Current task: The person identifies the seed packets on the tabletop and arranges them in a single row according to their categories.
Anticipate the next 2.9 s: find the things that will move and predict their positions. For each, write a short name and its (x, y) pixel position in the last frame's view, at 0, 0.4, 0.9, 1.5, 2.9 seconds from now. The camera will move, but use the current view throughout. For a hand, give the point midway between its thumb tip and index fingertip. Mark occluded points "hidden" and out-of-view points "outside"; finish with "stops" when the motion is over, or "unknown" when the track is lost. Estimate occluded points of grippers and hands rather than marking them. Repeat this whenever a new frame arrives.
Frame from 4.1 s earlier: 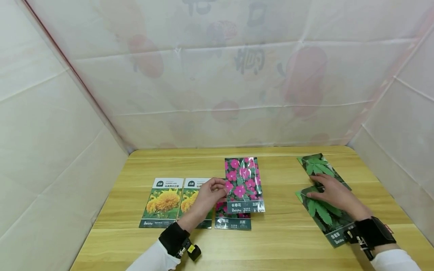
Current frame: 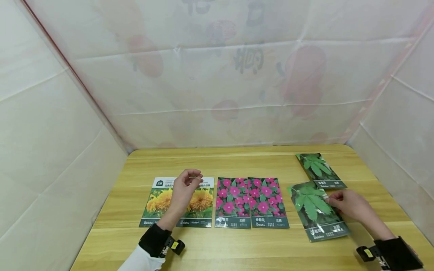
green leaf seed packet: (317, 211) (310, 204) (306, 202) stops
left hand: (197, 177) (196, 177) (196, 178) (195, 178) (185, 180)
right hand: (329, 206) (324, 199) (318, 197) (328, 190) (341, 174)

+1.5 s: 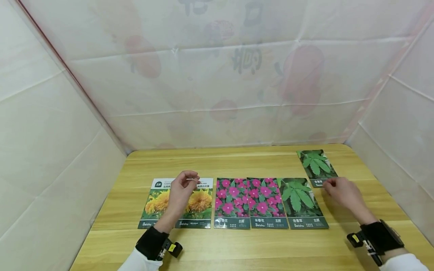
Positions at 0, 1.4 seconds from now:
left hand: (194, 179) (184, 181)
right hand: (327, 189) (340, 173)

